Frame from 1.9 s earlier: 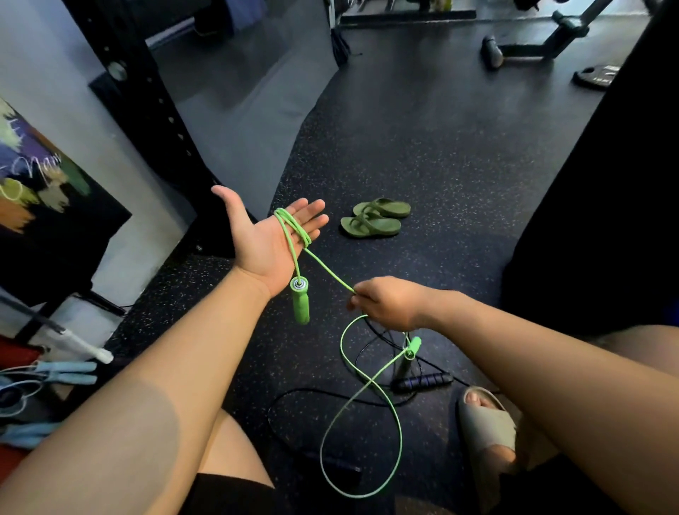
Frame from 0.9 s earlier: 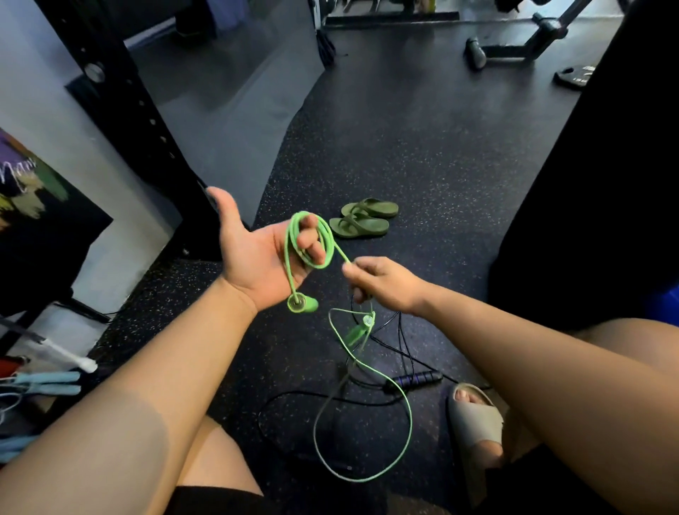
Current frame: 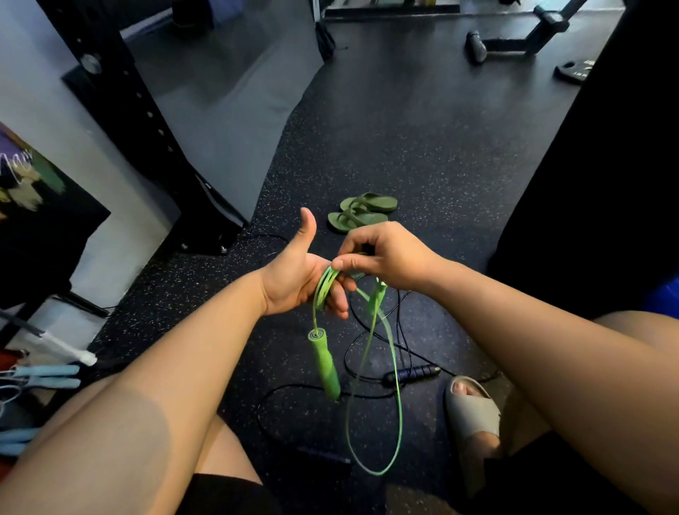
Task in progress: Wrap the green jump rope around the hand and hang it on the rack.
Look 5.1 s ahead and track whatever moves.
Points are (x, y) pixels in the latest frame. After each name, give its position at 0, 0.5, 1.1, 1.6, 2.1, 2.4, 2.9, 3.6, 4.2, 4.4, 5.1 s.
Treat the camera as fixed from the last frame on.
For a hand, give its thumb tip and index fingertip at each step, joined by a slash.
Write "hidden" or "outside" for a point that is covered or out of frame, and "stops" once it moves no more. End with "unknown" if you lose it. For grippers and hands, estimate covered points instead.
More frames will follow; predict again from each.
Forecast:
green jump rope: (327, 285) (322, 266) (277, 234) (324, 287) (306, 242) (278, 233) (322, 275) (285, 231) (304, 271) (324, 296) (276, 228)
left hand: (308, 210)/(353, 296) (250, 185)/(324, 256) (185, 185)/(286, 194) (307, 212)/(346, 299) (218, 181)/(322, 216) (194, 186)/(290, 197) (290, 207)/(358, 278) (186, 177)/(294, 195) (288, 207)/(333, 275) (316, 217)/(350, 310) (186, 182)/(290, 194)
right hand: (334, 261)/(346, 265) (344, 251)/(358, 276) (333, 298)/(336, 308) (335, 257)/(357, 261) (340, 264)/(342, 280) (338, 302)/(339, 318) (331, 257)/(339, 261) (340, 281)/(346, 298) (325, 260)/(340, 281) (332, 256)/(357, 270) (332, 295)/(332, 310)

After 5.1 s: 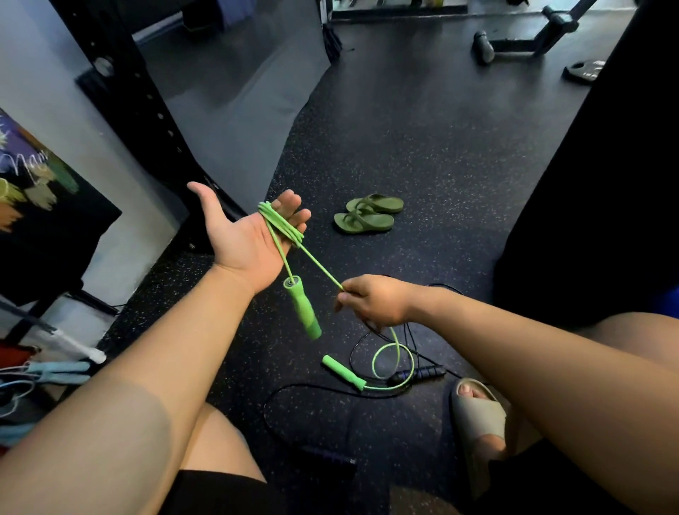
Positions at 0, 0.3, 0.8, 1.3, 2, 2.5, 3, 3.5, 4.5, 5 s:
green jump rope: (284, 228) (297, 251) (332, 289) (279, 223) (319, 285) (317, 262) (283, 232) (316, 283) (310, 256) (315, 271)
left hand: (197, 182)/(298, 195) (262, 194)/(327, 240) (300, 204)/(348, 301) (178, 180)/(287, 188) (308, 209)/(337, 296) (239, 182)/(313, 250) (217, 187)/(300, 208) (307, 212)/(332, 288) (239, 180)/(299, 246) (273, 188)/(321, 264)
right hand: (338, 295)/(339, 310) (325, 285)/(342, 289) (347, 246)/(382, 259) (342, 266)/(341, 278) (329, 277)/(339, 265) (345, 256)/(355, 274) (334, 286)/(328, 285) (330, 272)/(338, 270) (323, 290)/(315, 257) (326, 253)/(322, 260)

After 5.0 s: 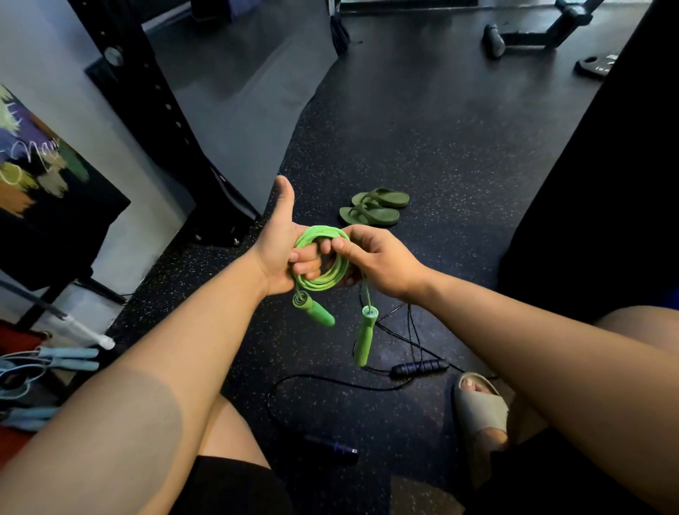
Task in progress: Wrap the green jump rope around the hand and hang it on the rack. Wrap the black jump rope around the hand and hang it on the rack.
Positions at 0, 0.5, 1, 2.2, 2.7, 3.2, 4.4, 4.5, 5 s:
green jump rope: (321, 260) (286, 252) (137, 311) (33, 381) (20, 380) (16, 380) (60, 380) stops
left hand: (282, 177)/(328, 253) (247, 177)/(269, 240) (102, 312)/(122, 298) outside unknown
right hand: (333, 243)/(328, 250) (285, 230)/(281, 244) (121, 290)/(122, 302) (26, 364)/(23, 362) (3, 368)/(13, 362) (16, 367)/(26, 357) (290, 317)/(290, 317) (304, 329)/(304, 329) (312, 382)/(313, 382)

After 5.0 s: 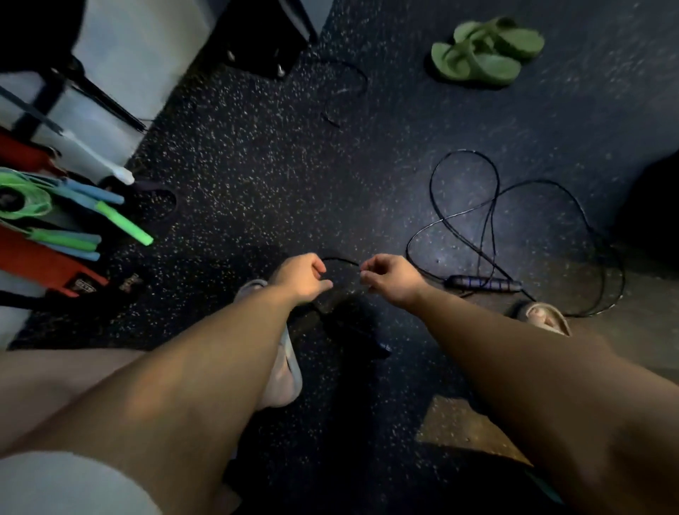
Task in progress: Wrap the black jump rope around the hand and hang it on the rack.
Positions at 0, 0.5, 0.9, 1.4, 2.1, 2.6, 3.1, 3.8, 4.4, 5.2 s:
black jump rope: (472, 260) (461, 253) (456, 245) (495, 257) (560, 224) (518, 119) (549, 181) (487, 48) (485, 128) (489, 45)
left hand: (333, 285)/(322, 274) (331, 281)/(324, 275) (350, 250)/(355, 253) (457, 160)/(467, 199) unknown
right hand: (361, 277)/(362, 278) (359, 277)/(356, 269) (382, 256)/(391, 265) (498, 173)/(509, 183) outside (529, 103)/(518, 119) (593, 55)/(601, 40) (504, 125)/(496, 152) (560, 55)/(553, 81) (512, 104)/(509, 149)

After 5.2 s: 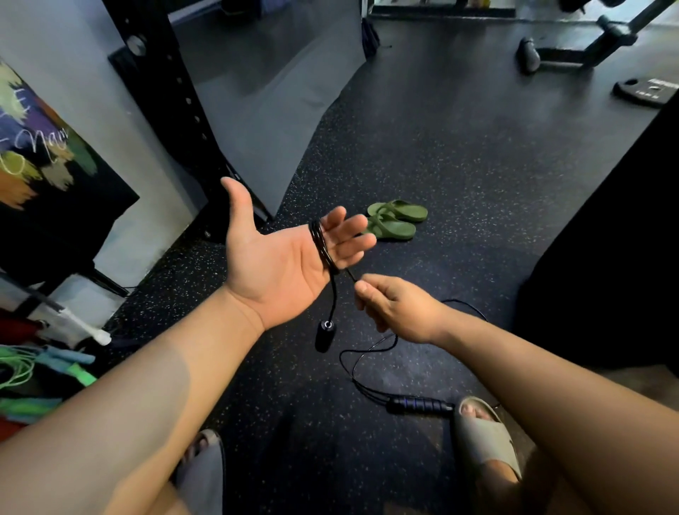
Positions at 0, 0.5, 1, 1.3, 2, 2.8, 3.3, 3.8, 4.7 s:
black jump rope: (329, 265) (300, 279) (351, 309) (350, 300) (299, 258) (338, 281) (288, 236) (319, 297) (305, 243)
left hand: (232, 182)/(350, 217) (249, 192)/(327, 233) (327, 214)/(385, 314) (297, 199)/(385, 288) (228, 183)/(320, 210) (267, 185)/(367, 258) (190, 170)/(300, 187) (292, 204)/(358, 301) (209, 182)/(323, 198)
right hand: (354, 285)/(364, 305) (337, 316)/(346, 328) (371, 268)/(384, 273) (369, 270)/(372, 293) (344, 309)/(352, 320) (360, 262)/(358, 288) (318, 306)/(329, 318) (337, 268)/(351, 271) (340, 309)/(353, 319)

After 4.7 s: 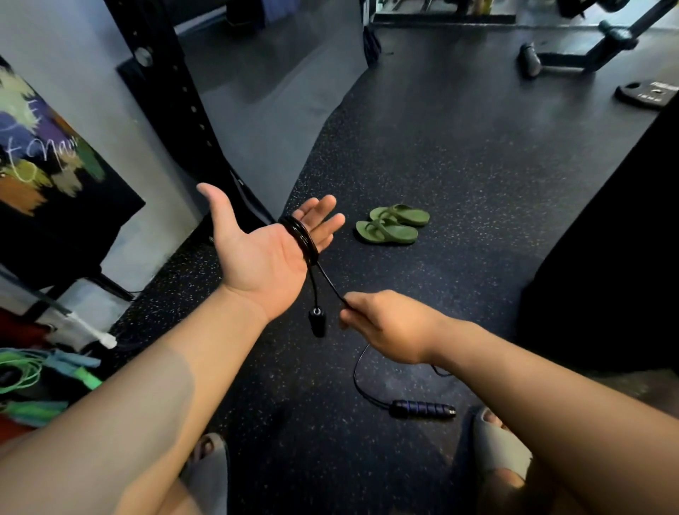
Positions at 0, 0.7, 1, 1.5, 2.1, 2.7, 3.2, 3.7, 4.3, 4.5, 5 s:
black jump rope: (306, 246) (355, 310) (349, 290) (289, 246) (343, 316) (305, 243) (312, 272) (357, 317) (301, 248) (304, 267) (345, 323)
left hand: (213, 188)/(323, 203) (320, 218)/(398, 317) (276, 202)/(384, 272) (204, 188)/(307, 205) (311, 219)/(376, 331) (203, 192)/(325, 208) (268, 205)/(349, 263) (320, 215)/(389, 327) (215, 189)/(321, 208) (250, 196)/(330, 240) (333, 218)/(378, 334)
right hand: (341, 311)/(353, 322) (361, 276)/(371, 274) (362, 270)/(358, 298) (339, 324)/(349, 338) (357, 277)/(376, 287) (348, 311)/(359, 325) (333, 310)/(357, 313) (370, 271)/(393, 288) (342, 317)/(346, 336) (337, 310)/(360, 323) (359, 285)/(369, 284)

